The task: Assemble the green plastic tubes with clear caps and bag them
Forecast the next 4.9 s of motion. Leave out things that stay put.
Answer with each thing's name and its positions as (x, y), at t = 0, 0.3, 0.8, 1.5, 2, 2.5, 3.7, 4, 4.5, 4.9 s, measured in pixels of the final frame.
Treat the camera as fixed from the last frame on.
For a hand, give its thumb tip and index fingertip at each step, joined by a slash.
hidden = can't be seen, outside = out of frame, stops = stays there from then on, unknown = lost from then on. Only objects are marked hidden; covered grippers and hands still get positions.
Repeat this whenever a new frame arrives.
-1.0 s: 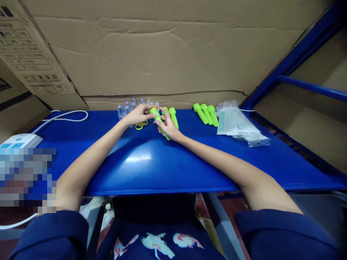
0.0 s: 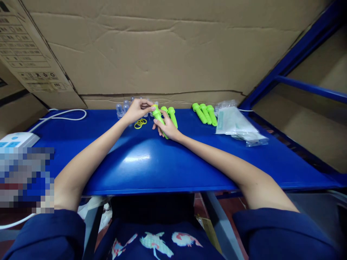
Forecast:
yellow rubber ring: (155, 107) (154, 109) (156, 111) (158, 109) (160, 109) stops
left hand: (159, 108)/(155, 108) (158, 111)/(152, 110) (159, 113)/(153, 113) (158, 111)/(159, 111) (157, 115)/(160, 111) (158, 116)/(161, 109) (159, 118)/(162, 109) (159, 121)/(163, 111) (159, 122)/(162, 110) (154, 118)/(158, 109)
right hand: (152, 119)/(154, 111) (154, 117)/(155, 106) (153, 120)/(154, 108) (153, 118)/(157, 108) (156, 117)/(159, 108) (156, 116)/(162, 110) (156, 116)/(163, 111) (157, 116)/(160, 107) (157, 116)/(164, 111) (158, 114)/(166, 110)

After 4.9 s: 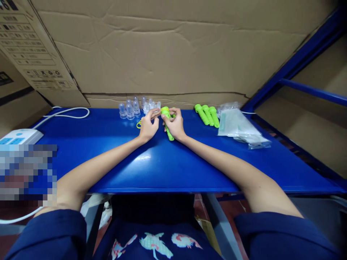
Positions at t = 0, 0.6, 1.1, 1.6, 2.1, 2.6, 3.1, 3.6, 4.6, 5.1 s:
left hand: (156, 118)/(161, 109) (156, 118)/(159, 111) (157, 118)/(156, 112) (164, 118)/(158, 113) (164, 118)/(159, 115) (165, 118)/(161, 117) (164, 118)/(160, 116) (160, 113)/(158, 112) stops
right hand: (160, 114)/(169, 111) (159, 115)/(165, 110) (157, 118)/(163, 111) (155, 122)/(164, 112) (154, 124)/(163, 115) (153, 125)/(163, 115) (154, 122)/(165, 116) (156, 118)/(165, 114) (159, 116)/(165, 113) (156, 120)/(165, 111)

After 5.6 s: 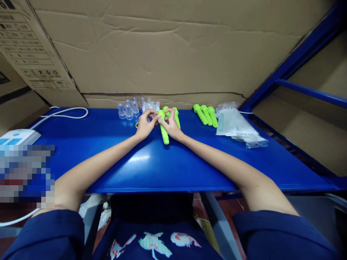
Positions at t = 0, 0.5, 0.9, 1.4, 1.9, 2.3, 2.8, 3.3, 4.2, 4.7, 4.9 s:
green plastic tube: (164, 128) (163, 128) (164, 126) (164, 126) (165, 127) (164, 127) (164, 125) (164, 127) (190, 111) (182, 116) (179, 117)
left hand: (161, 115)/(158, 115) (162, 114)/(156, 113) (160, 114)/(158, 113) (159, 115)/(159, 112) (159, 115)/(159, 115) (159, 114)/(158, 115) (158, 113)/(158, 113) (156, 111)/(156, 116) (144, 117)/(146, 118) (147, 122)/(147, 123) (147, 121)/(147, 123)
right hand: (156, 119)/(165, 114) (154, 121)/(162, 111) (156, 116)/(162, 109) (158, 115)/(168, 112) (157, 116)/(167, 113) (158, 116)/(167, 112) (158, 113)/(160, 113) (154, 119)/(158, 118) (185, 104)/(191, 99) (177, 112)/(183, 107) (178, 113)/(182, 107)

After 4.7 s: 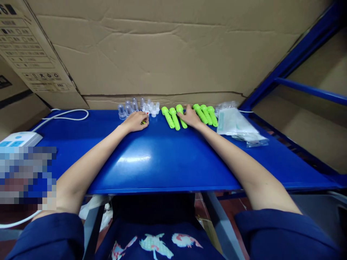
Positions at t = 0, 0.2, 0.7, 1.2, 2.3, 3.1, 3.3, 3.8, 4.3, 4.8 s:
green plastic tube: (201, 114) (201, 114) (201, 114) (201, 114) (201, 114) (196, 114) (195, 112) (179, 106) (158, 122) (160, 126)
left hand: (147, 123)/(147, 123) (147, 122)/(147, 123) (149, 123)/(149, 123) (151, 122)/(150, 123) (153, 119)/(152, 120) (152, 119)/(151, 119) (153, 118)/(151, 119) (149, 109)/(148, 111) (151, 108)/(150, 111) (152, 110)/(151, 113)
right hand: (177, 112)/(183, 107) (178, 113)/(182, 107) (168, 112)/(170, 105) (164, 120)/(167, 112) (194, 112)/(204, 106) (196, 108)/(195, 103) (195, 109)/(194, 108) (176, 105)/(178, 97) (155, 122)/(155, 114) (152, 119)/(154, 116)

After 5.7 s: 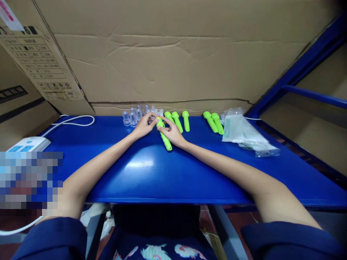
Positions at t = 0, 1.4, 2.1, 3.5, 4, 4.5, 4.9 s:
right hand: (157, 127)/(157, 117) (157, 127)/(159, 119) (158, 126)/(160, 122) (160, 123)/(159, 116) (159, 124)/(159, 118) (160, 124)/(160, 121) (160, 124)/(162, 122)

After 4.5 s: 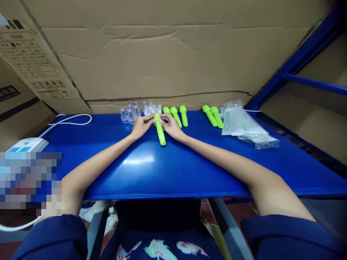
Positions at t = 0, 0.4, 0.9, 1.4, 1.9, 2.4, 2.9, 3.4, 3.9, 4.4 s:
left hand: (156, 120)/(157, 114) (156, 120)/(157, 115) (156, 120)/(157, 116) (157, 120)/(156, 118) (159, 119)/(154, 120) (159, 119)/(156, 115) (159, 121)/(157, 117) (161, 123)/(158, 119) (160, 122)/(157, 119) (160, 123)/(158, 123)
right hand: (158, 120)/(158, 117) (158, 120)/(160, 118) (159, 119)/(161, 118) (156, 120)/(157, 114) (156, 127)/(158, 111) (155, 124)/(161, 112) (157, 125)/(162, 115) stops

